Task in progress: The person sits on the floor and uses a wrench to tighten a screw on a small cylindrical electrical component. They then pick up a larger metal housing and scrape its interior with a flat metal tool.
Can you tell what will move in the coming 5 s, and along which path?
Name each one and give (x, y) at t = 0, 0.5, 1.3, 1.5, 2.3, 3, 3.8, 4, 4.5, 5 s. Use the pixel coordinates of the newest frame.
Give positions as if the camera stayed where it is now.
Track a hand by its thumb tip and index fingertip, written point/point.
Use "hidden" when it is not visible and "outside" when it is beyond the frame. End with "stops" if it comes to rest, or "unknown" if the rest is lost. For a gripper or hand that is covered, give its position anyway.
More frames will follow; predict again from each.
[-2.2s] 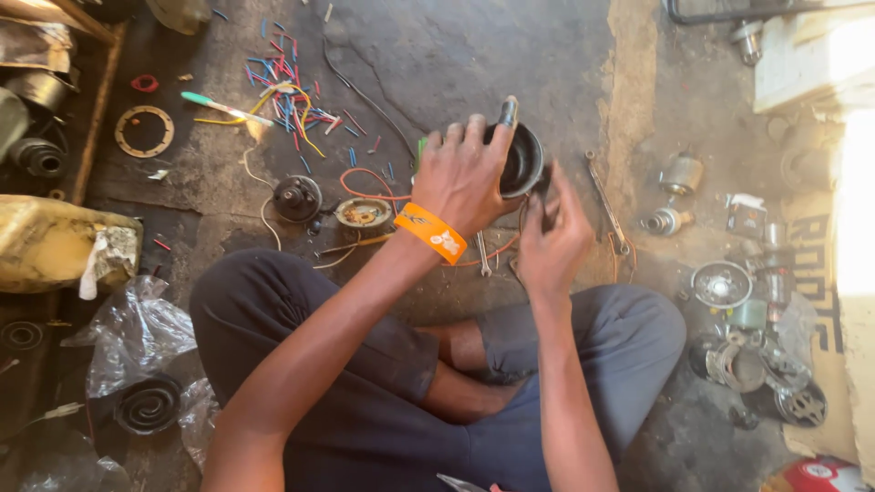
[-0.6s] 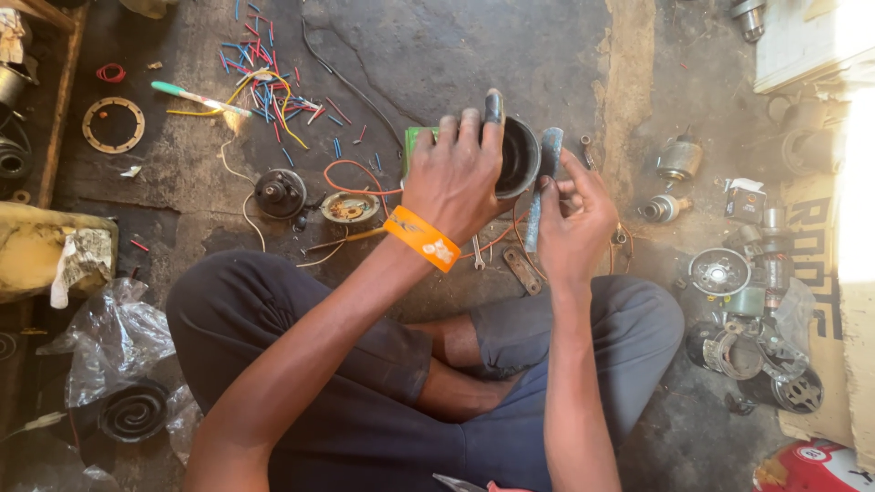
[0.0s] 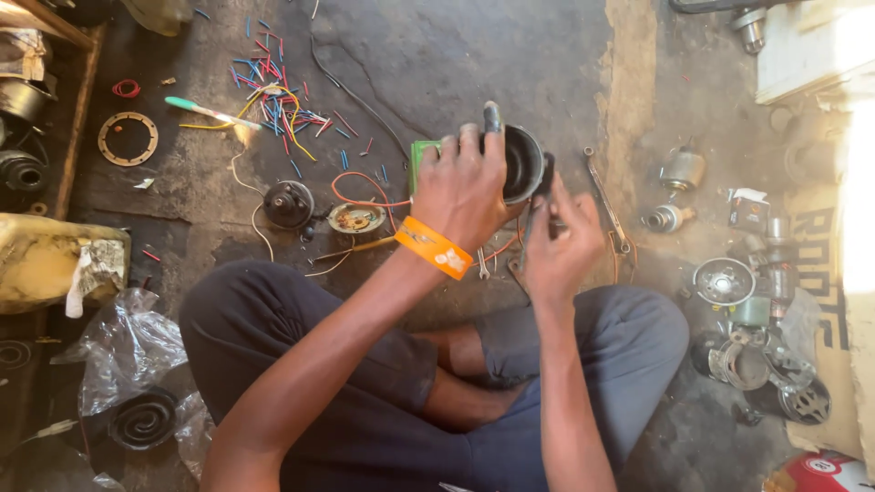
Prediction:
grey cylindrical metal housing: (515, 164) (520, 158) (507, 165) (484, 152) (464, 135) (466, 153) (484, 161) (482, 165) (486, 165) (485, 159)
flat metal bar: (539, 202) (552, 165) (537, 247) (559, 241) (543, 236) (549, 211) (536, 171) (534, 181) (537, 177) (542, 168)
left hand: (517, 187)/(483, 100) (509, 186)/(493, 107) (518, 205)/(481, 110) (510, 189)/(445, 99) (478, 130)/(418, 119) (467, 168)/(415, 94) (477, 221)/(446, 127) (464, 229)/(456, 121) (463, 221)/(448, 135) (462, 222)/(451, 131)
right hand: (546, 184)/(560, 147) (551, 184)/(568, 150) (540, 232)/(552, 204) (564, 227)/(575, 202) (550, 234)/(548, 212) (551, 191)/(555, 163) (534, 157)/(539, 118) (537, 164)/(541, 126) (541, 156)/(550, 117) (547, 163)/(556, 126)

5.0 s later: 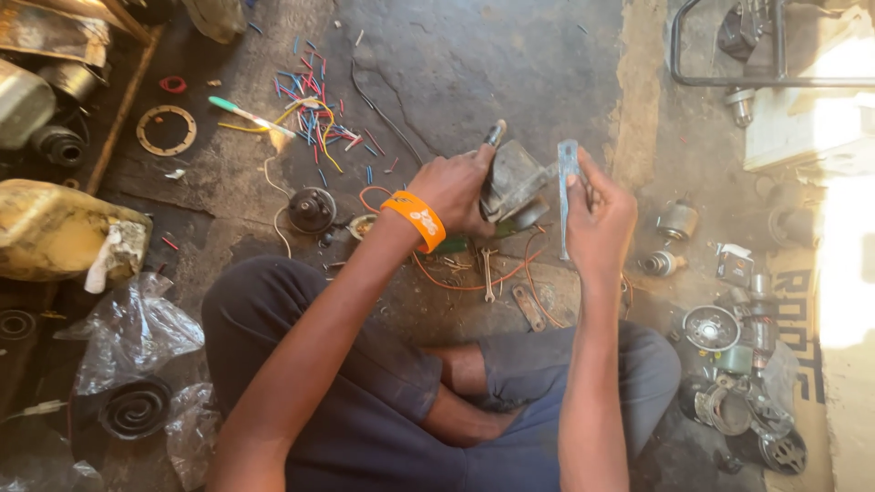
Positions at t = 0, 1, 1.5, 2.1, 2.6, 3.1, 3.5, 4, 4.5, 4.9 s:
grey cylindrical metal housing: (515, 183) (523, 178) (529, 188) (524, 183) (523, 189) (525, 192) (520, 186) (485, 217) (406, 194) (347, 177)
flat metal bar: (566, 195) (531, 243) (578, 201) (555, 235) (595, 212) (589, 208) (575, 218) (552, 223) (577, 220) (481, 196)
green battery: (465, 238) (465, 238) (465, 238) (465, 238) (465, 238) (465, 238) (465, 238) (465, 238) (465, 238) (468, 202)
left hand: (489, 237)/(488, 157) (495, 230)/(484, 161) (503, 232)/(490, 171) (501, 233)/(486, 169) (499, 235)/(484, 173) (499, 235)/(484, 171) (503, 233)/(481, 175) (498, 262)/(451, 194) (439, 234)/(381, 188) (382, 198)/(335, 175)
right hand: (571, 190)/(580, 161) (545, 215)/(544, 188) (574, 197)/(584, 166) (554, 224)/(552, 197) (589, 204)/(598, 175) (585, 204)/(591, 176) (578, 213)/(599, 173) (556, 224)/(582, 175) (584, 216)/(576, 196) (484, 233)/(480, 153)

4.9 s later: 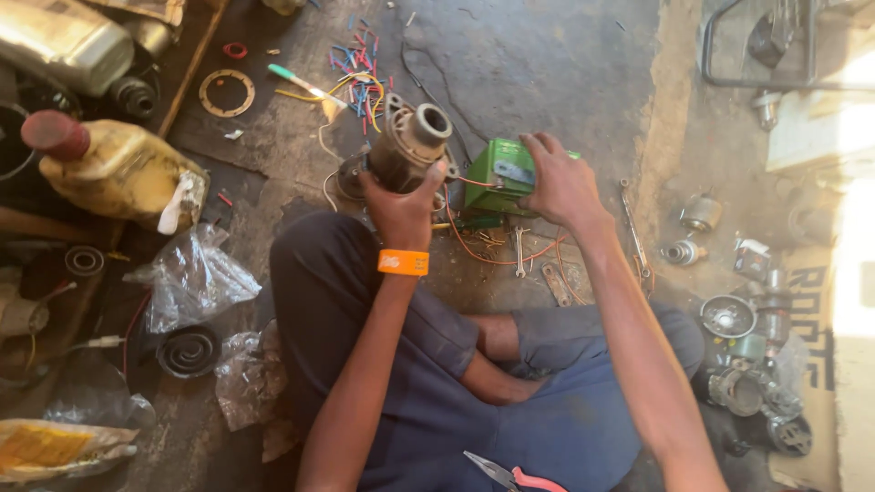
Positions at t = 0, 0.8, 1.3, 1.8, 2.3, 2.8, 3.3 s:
grey cylindrical metal housing: (409, 146) (421, 136) (442, 146) (523, 231) (511, 239) (507, 249) (503, 246)
flat metal bar: (521, 174) (510, 228) (498, 259) (599, 320) (568, 325) (545, 262) (533, 289)
green battery: (509, 178) (492, 242) (490, 253) (530, 264) stops
left hand: (441, 165)/(396, 146) (450, 151)/(401, 139) (474, 168)/(408, 140) (522, 277)/(503, 186) (508, 248)/(470, 197) (525, 235)/(524, 195) (523, 230)/(523, 183)
right hand: (521, 207)/(523, 134) (517, 254)/(507, 200) (510, 278)/(490, 222) (583, 300)/(576, 283) (578, 305)/(554, 289) (550, 245)/(563, 216) (540, 266)/(559, 238)

